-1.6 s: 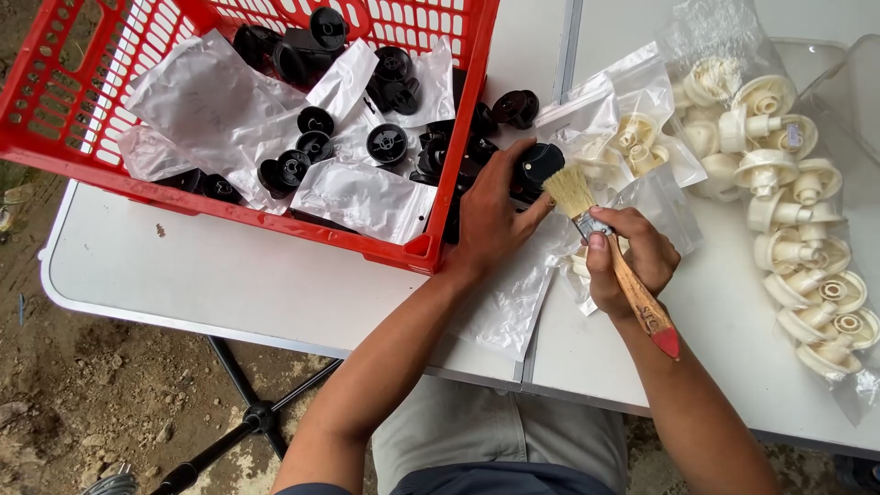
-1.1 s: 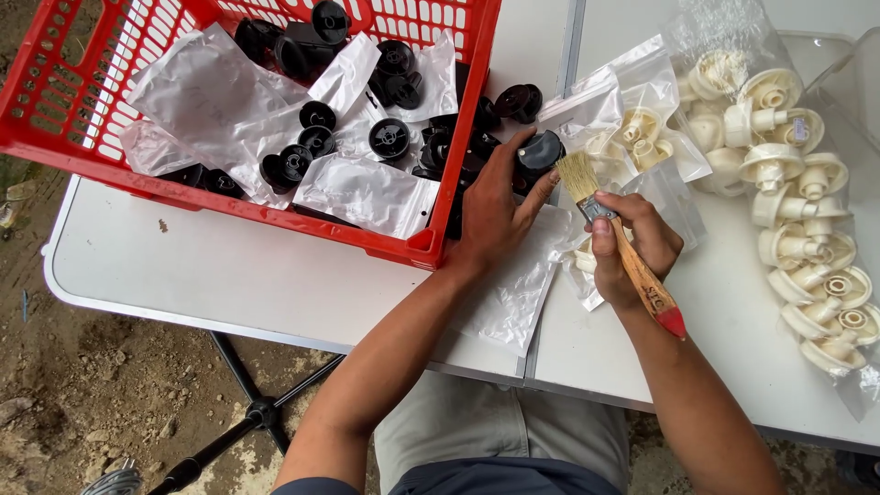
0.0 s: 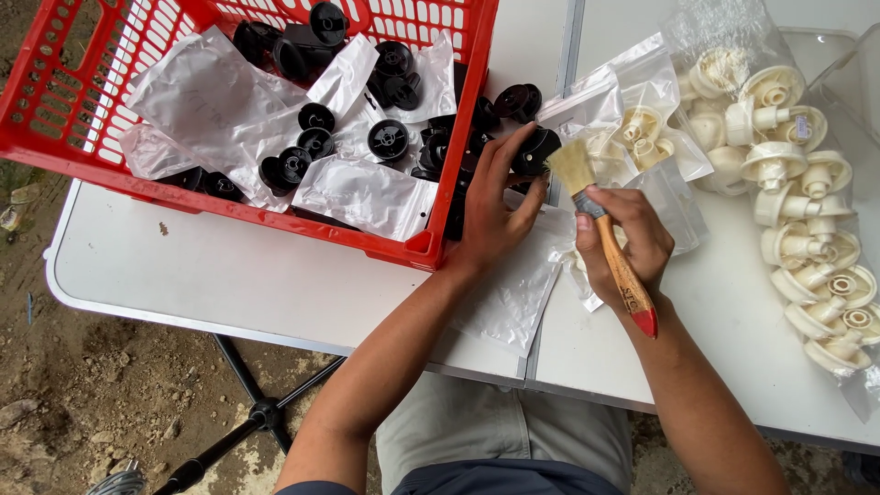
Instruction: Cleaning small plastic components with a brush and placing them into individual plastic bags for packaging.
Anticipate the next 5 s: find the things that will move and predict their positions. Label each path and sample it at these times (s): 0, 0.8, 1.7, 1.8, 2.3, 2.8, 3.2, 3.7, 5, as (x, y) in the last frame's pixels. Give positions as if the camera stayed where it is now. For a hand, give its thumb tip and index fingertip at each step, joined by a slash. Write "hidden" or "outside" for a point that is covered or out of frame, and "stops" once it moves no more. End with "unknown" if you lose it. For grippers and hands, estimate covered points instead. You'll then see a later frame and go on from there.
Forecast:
wooden paintbrush with red tip: (605, 237) (603, 250) (635, 229) (621, 239) (603, 251) (595, 241) (599, 240) (612, 241) (615, 256)
black round plastic knob: (536, 150) (537, 150) (544, 154) (550, 154) (544, 153) (538, 163) (540, 168) (549, 154) (554, 154)
left hand: (541, 178)/(531, 121) (547, 180)/(529, 121) (553, 174)/(535, 138) (541, 170)/(535, 142) (534, 164)/(534, 156) (527, 159)/(524, 158) (535, 166)/(525, 141) (543, 176)/(536, 126) (536, 190)/(541, 135)
right hand: (584, 211)/(590, 188) (579, 218)/(573, 205) (620, 200)/(621, 175) (608, 215)/(611, 190) (588, 227)/(593, 204) (576, 211)/(577, 195) (581, 208)/(581, 191) (592, 210)/(593, 189) (591, 230)/(581, 214)

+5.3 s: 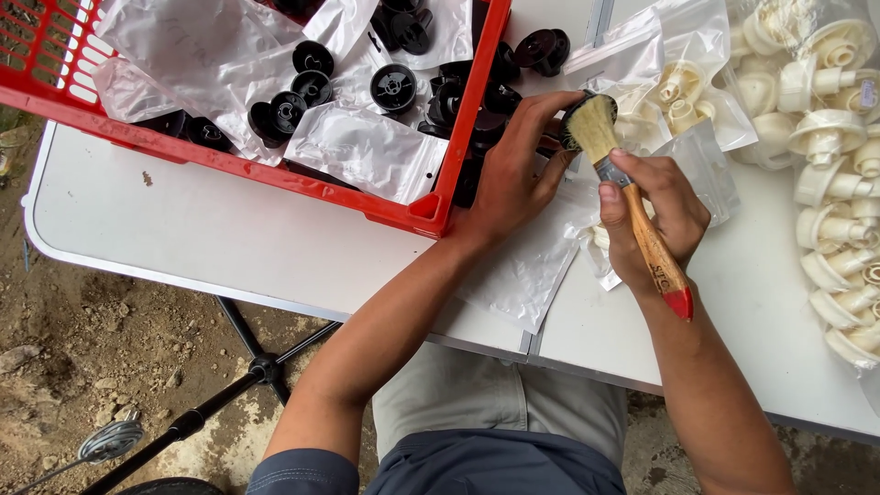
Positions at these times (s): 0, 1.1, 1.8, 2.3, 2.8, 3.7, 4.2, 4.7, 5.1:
wooden paintbrush with red tip: (634, 206) (650, 208) (641, 222) (643, 211) (630, 207) (736, 150) (709, 153) (675, 164) (651, 170)
black round plastic knob: (586, 121) (579, 121) (581, 118) (578, 120) (581, 121) (670, 137) (640, 151) (631, 174) (624, 187)
clear plastic zip bag: (527, 264) (527, 264) (527, 264) (527, 264) (527, 264) (538, 257) (543, 240) (558, 217) (555, 216)
left hand: (568, 154)/(573, 93) (573, 149)/(567, 97) (565, 157)/(563, 97) (570, 152)/(561, 96) (575, 153)/(566, 97) (594, 202)/(541, 155) (546, 174)/(557, 153) (559, 169)/(567, 158) (587, 166)/(566, 167)
right hand: (605, 182)/(613, 159) (624, 175)/(642, 153) (624, 188)/(622, 170) (619, 181)/(628, 155) (590, 193)/(594, 184) (649, 148)/(723, 125) (636, 163)/(693, 132) (616, 181)/(651, 146) (595, 191)/(627, 155)

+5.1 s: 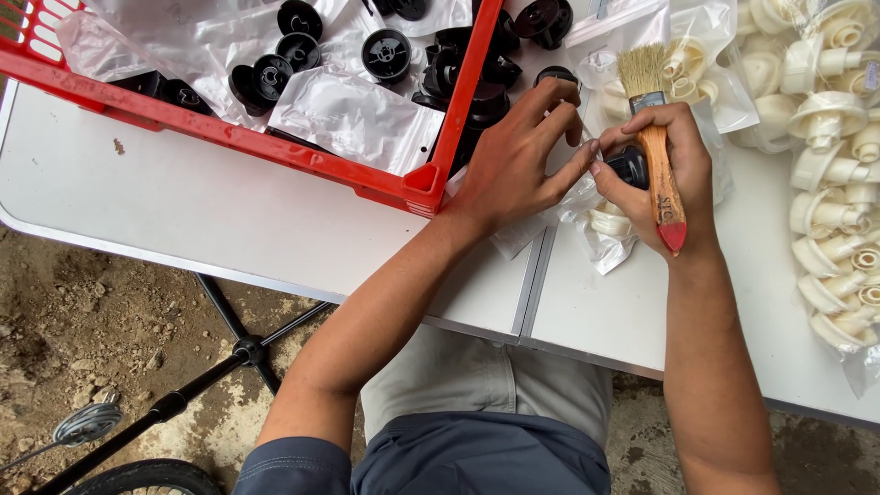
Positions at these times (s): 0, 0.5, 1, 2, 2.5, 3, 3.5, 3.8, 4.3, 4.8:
wooden paintbrush with red tip: (656, 148) (664, 151) (695, 140) (691, 142) (690, 148) (690, 152) (669, 151) (672, 156) (667, 154) (663, 155)
black round plastic knob: (627, 166) (632, 164) (656, 158) (640, 167) (612, 149) (599, 149) (597, 145) (596, 152) (603, 137) (597, 140)
clear plastic zip bag: (554, 195) (553, 179) (566, 177) (551, 210) (550, 208) (557, 205) (547, 194) (544, 194) (550, 186) (547, 193)
left hand: (589, 143)/(567, 143) (575, 112)/(558, 130) (577, 132)/(561, 143) (566, 163)/(565, 124) (569, 158)/(566, 125) (570, 138)/(562, 109) (564, 133)/(560, 94) (563, 134)/(561, 98) (568, 144)/(549, 83) (570, 138)/(563, 102)
right hand: (596, 170)/(632, 132) (599, 161)/(648, 132) (627, 141)/(673, 117) (619, 150)/(675, 119) (607, 163)/(676, 133) (618, 165)/(670, 133) (598, 170)/(651, 140) (601, 177)/(649, 141) (595, 162)/(649, 143) (588, 161)/(643, 149)

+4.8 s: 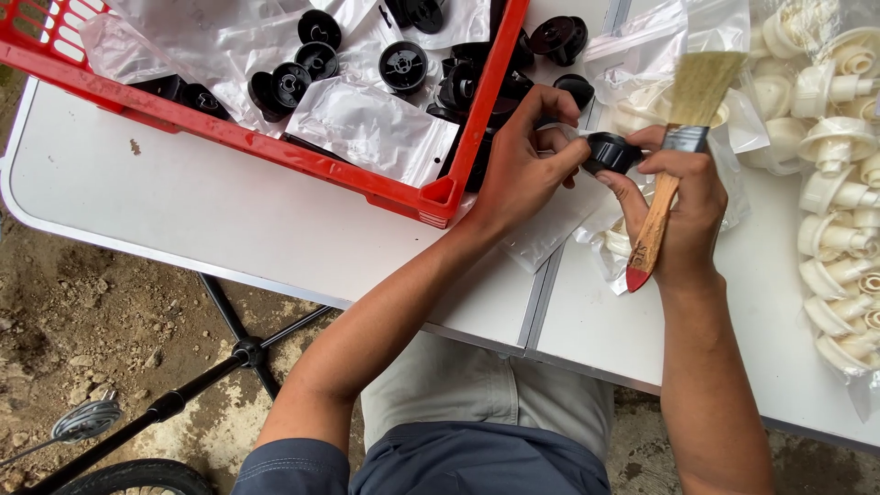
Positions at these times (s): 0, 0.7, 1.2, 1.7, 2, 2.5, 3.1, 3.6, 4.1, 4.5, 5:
wooden paintbrush with red tip: (672, 170) (695, 168) (680, 176) (680, 175) (689, 175) (689, 146) (631, 120) (676, 138) (640, 170) (637, 176) (636, 188)
black round plastic knob: (609, 154) (620, 140) (601, 167) (599, 167) (593, 178) (583, 207) (563, 214) stops
clear plastic zip bag: (558, 203) (569, 196) (570, 199) (576, 192) (576, 202) (564, 227) (553, 237) stops
black round plastic knob: hidden hidden hidden hidden hidden hidden (560, 124) (566, 120) (570, 96) (567, 92) (560, 99)
left hand: (582, 151)/(576, 116) (594, 145)/(583, 84) (585, 129)/(582, 94) (587, 127)/(575, 97) (625, 181)/(588, 101) (593, 176)/(591, 116) (528, 157)/(554, 92) (570, 115)/(571, 88) (551, 90)/(570, 57) (580, 126)/(566, 57) (556, 138)/(556, 63)
right hand: (599, 174)/(654, 165) (631, 164)/(674, 159) (636, 176)/(650, 166) (622, 176)/(656, 164) (628, 181)/(666, 167) (641, 140)/(667, 134) (593, 102)/(606, 113) (639, 120)/(659, 102) (607, 146)/(636, 100) (604, 157)/(610, 120) (601, 160)/(610, 136)

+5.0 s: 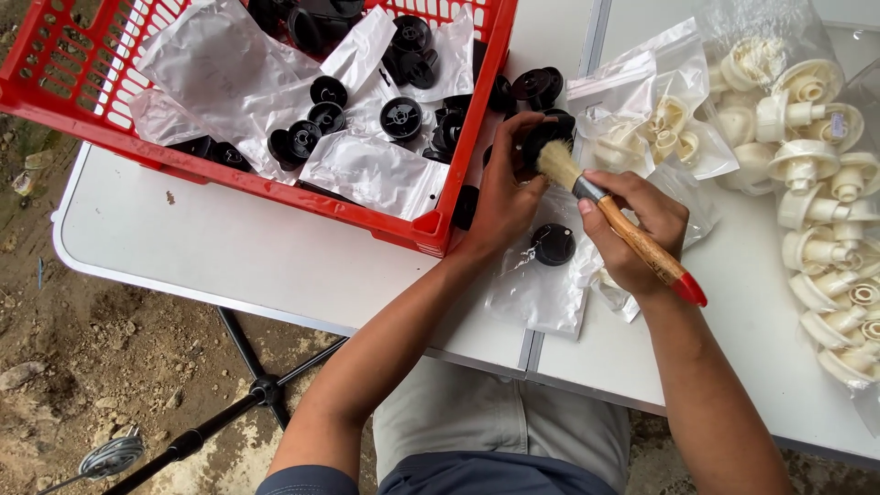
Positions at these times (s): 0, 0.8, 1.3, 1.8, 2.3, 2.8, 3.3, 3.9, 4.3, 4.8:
wooden paintbrush with red tip: (616, 220) (608, 226) (626, 216) (621, 215) (628, 220) (631, 217) (633, 225) (638, 229) (639, 233) (625, 223)
left hand: (544, 177)/(537, 114) (546, 173)/(564, 118) (551, 170)/(557, 114) (553, 170)/(557, 115) (545, 170)/(547, 113) (550, 171)/(545, 113) (544, 177)/(552, 117) stops
right hand: (583, 197)/(589, 175) (572, 202)/(566, 180) (591, 192)/(588, 172) (585, 193)/(580, 172) (585, 197)/(578, 181) (598, 190)/(595, 170) (589, 196)/(578, 186) (599, 195)/(583, 190) (604, 194)/(589, 182) (589, 190)/(582, 171)

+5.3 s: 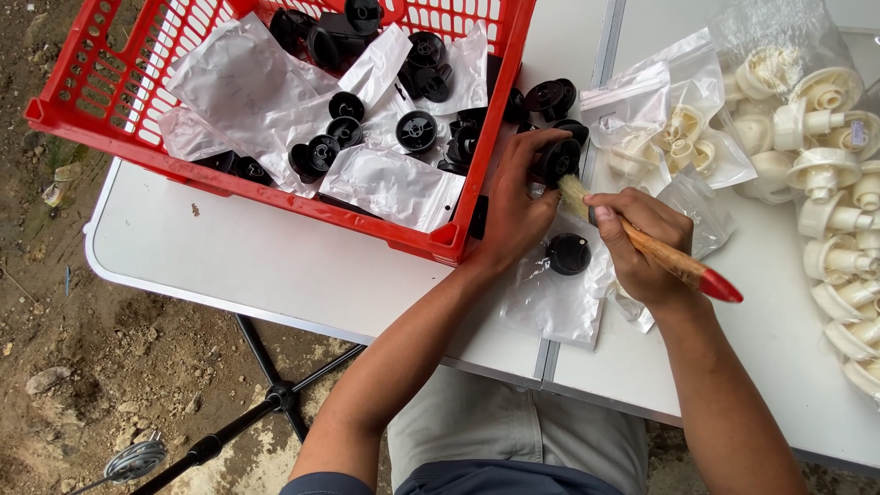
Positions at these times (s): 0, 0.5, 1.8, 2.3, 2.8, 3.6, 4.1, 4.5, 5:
left hand: (552, 188)/(566, 130) (564, 187)/(569, 131) (558, 188)/(580, 129) (558, 188)/(579, 128) (562, 190)/(578, 126) (561, 185)/(565, 123) stops
right hand: (599, 201)/(586, 204) (618, 202)/(598, 199) (620, 195)/(609, 180) (603, 203)/(590, 204) (615, 197)/(599, 192) (601, 200)/(591, 190) (610, 192)/(606, 168) (610, 197)/(602, 177) (623, 195)/(602, 194)

